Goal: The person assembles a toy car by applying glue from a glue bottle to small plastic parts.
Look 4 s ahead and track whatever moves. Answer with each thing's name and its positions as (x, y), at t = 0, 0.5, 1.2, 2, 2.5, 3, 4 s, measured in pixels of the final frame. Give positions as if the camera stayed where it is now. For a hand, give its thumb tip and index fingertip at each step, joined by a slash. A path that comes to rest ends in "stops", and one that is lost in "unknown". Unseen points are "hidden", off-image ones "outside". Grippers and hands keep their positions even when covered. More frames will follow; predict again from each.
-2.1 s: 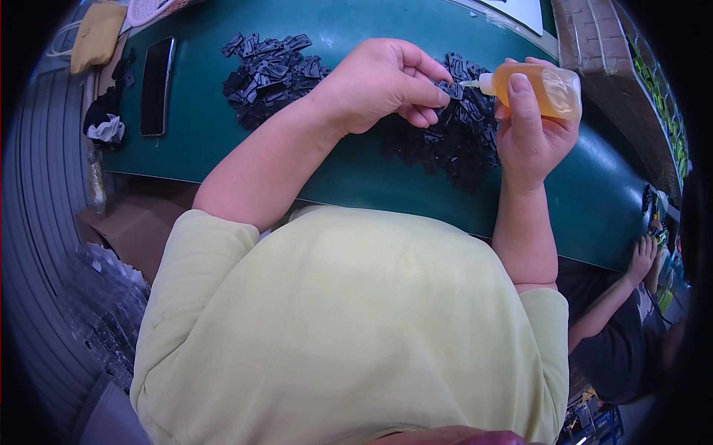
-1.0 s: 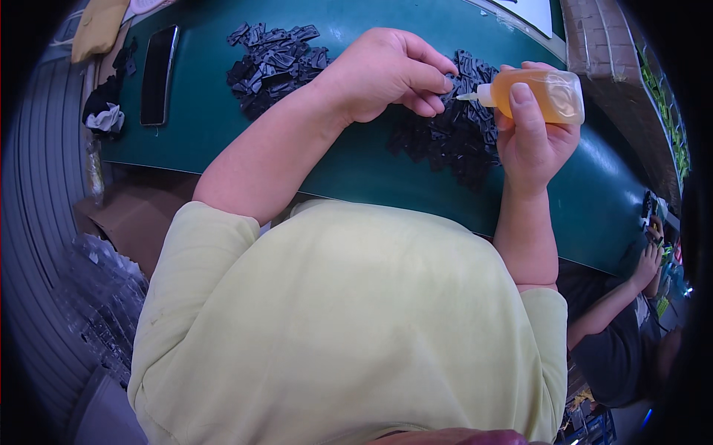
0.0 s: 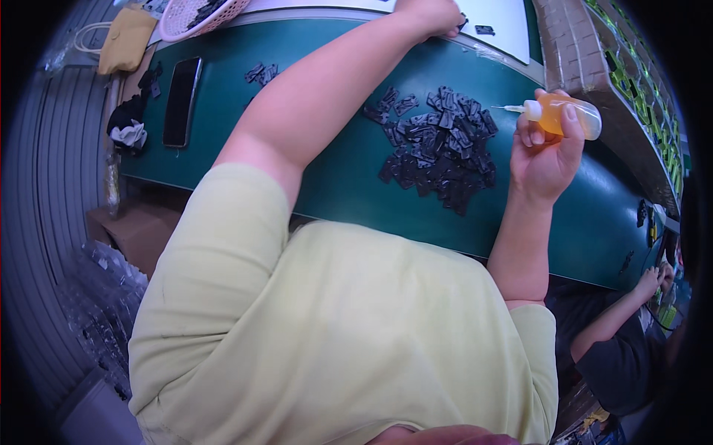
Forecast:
glue bottle with amber liquid: (563, 116) (554, 114) (542, 109) (515, 116) (512, 116) (513, 118) (498, 119)
small black plastic part: hidden hidden (345, 69) (433, 117) (434, 118) (429, 124) hidden
left hand: (467, 17)/(456, 22) (389, 95)/(382, 84) (352, 57)/(351, 49) (430, 114)/(435, 107) stops
right hand: (572, 113)/(558, 94) (565, 109)/(548, 89) (550, 103)/(536, 88) (500, 111)/(512, 95) (497, 109)/(509, 94) (500, 110)/(509, 93) (481, 116)/(493, 96)

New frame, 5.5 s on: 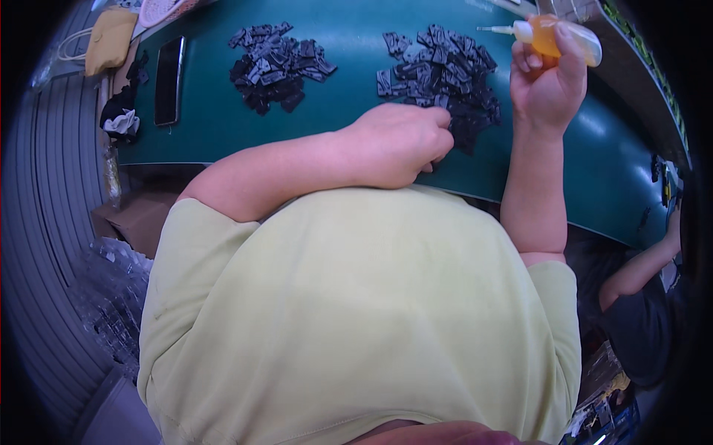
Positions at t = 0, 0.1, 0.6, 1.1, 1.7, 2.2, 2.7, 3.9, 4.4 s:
glue bottle with amber liquid: (559, 40) (553, 38) (543, 38) (506, 42) (501, 42) (500, 46) (491, 45) (555, 42) (544, 39)
small black plastic part: (430, 166) (434, 151) (413, 40) (424, 53) (420, 52) (414, 55) (411, 56) outside outside
small black plastic part: hidden hidden hidden hidden hidden hidden hidden (283, 26) (323, 44)
left hand: (424, 161)/(431, 153) (425, 146)/(435, 135) (418, 42)/(421, 27) (423, 62)/(419, 51) (425, 63)/(422, 53) (419, 54)/(417, 48) (419, 55)/(419, 49) (290, 33)/(275, 20) (333, 34)/(316, 36)
right hand: (563, 34)/(544, 20) (559, 33)/(540, 20) (542, 32)/(530, 18) (489, 37)/(500, 21) (484, 37)/(496, 21) (484, 39)/(491, 22) (471, 45)/(480, 24) (558, 36)/(544, 20) (544, 30)/(534, 18)

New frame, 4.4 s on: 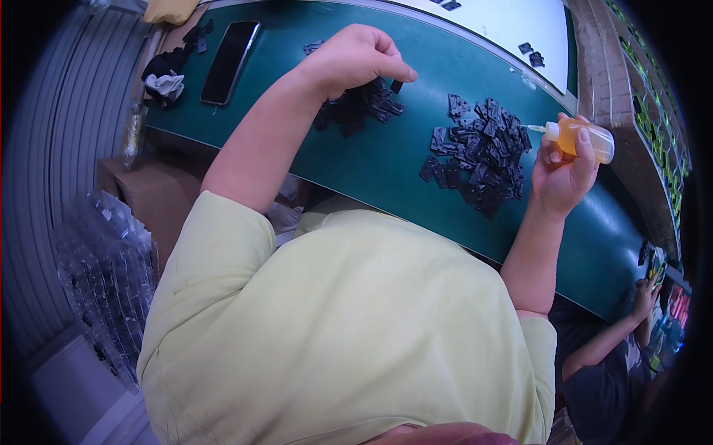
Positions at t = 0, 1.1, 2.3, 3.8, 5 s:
glue bottle with amber liquid: (582, 139) (544, 132) (533, 133) (571, 137) (542, 135)
small black plastic part: (398, 83) (473, 126) (468, 134) hidden hidden
small black plastic part: hidden hidden hidden (421, 99) (470, 129)
left hand: (410, 78)/(393, 74) (473, 129)/(471, 120) (474, 121)/(471, 118) (417, 108)/(415, 96) (466, 129)/(466, 121)
right hand: (585, 133)/(579, 118) (531, 124)/(543, 112) (516, 130)/(529, 114) (571, 130)/(567, 115) (529, 130)/(542, 114)

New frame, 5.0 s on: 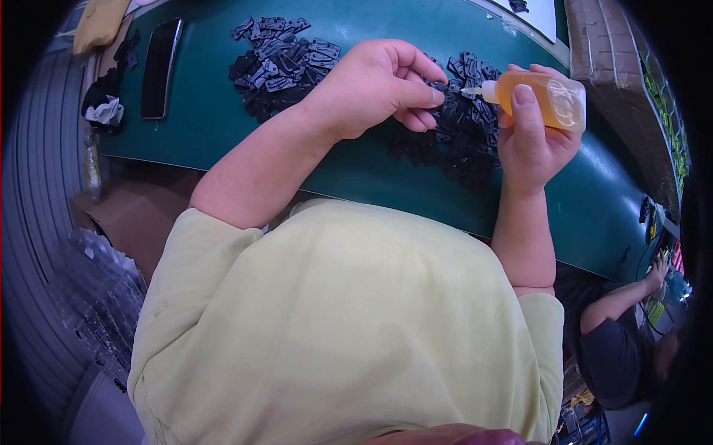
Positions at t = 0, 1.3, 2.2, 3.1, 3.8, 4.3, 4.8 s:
glue bottle with amber liquid: (538, 99) (521, 102) (575, 102) (556, 99) (536, 94) (556, 100) (526, 101)
small black plastic part: (447, 92) (439, 102) outside hidden hidden hidden hidden
small black plastic part: hidden hidden hidden (460, 94) (455, 90) (445, 88) (437, 94)
left hand: (441, 94)/(441, 82) (443, 86)/(442, 84) outside (437, 81)/(437, 74) (440, 84)/(441, 77) (438, 88)/(445, 80) (438, 83)/(440, 75)
right hand: (521, 92)/(537, 73) (498, 99)/(518, 74) (580, 97)/(571, 74) (547, 89)/(553, 72) (511, 87)/(533, 72) (533, 89)/(549, 72) (509, 94)/(523, 72)

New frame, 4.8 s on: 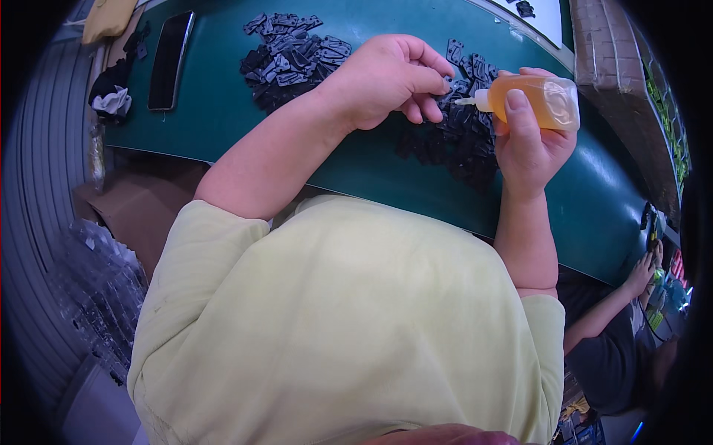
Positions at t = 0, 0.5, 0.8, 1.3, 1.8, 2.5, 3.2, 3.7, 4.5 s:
glue bottle with amber liquid: (531, 101) (524, 98) (587, 108) (601, 122) (586, 105) (570, 99) (551, 105) (545, 104) (540, 103)
small black plastic part: (447, 91) (447, 75) (447, 66) outside outside stops
small black plastic part: hidden hidden hidden hidden (292, 19) (446, 86) (461, 85) (460, 86) (451, 95)
right hand: (515, 94)/(528, 74) (500, 95)/(523, 73) (584, 102)/(581, 79) (605, 118)/(597, 94) (590, 101)/(580, 79) (571, 92)/(564, 72) (534, 96)/(548, 76) (524, 96)/(546, 79) (523, 93)/(533, 74)

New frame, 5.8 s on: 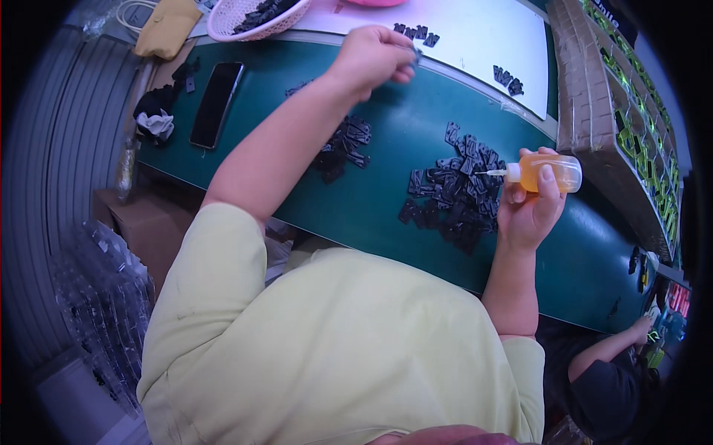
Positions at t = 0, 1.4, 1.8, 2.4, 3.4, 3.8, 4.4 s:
glue bottle with amber liquid: (547, 174) (539, 159) (529, 168) (525, 168) (516, 170) (565, 169) (562, 168)
small black plastic part: (416, 57) (429, 35) hidden hidden hidden hidden hidden
small black plastic part: hidden (447, 160) (460, 165) (458, 167) (451, 168) (463, 141) hidden
left hand: (414, 57)/(411, 52) (445, 158)/(448, 145) (455, 167)/(456, 155) (455, 169)/(455, 158) (452, 161)/(452, 154) (463, 136)/(463, 127) (447, 97)/(440, 72)
right hand: (548, 169)/(545, 149) (538, 154)/(539, 146) (517, 160)/(531, 145) (510, 160)/(526, 147) (497, 169)/(514, 148) (565, 165)/(562, 146) (559, 161)/(558, 153)

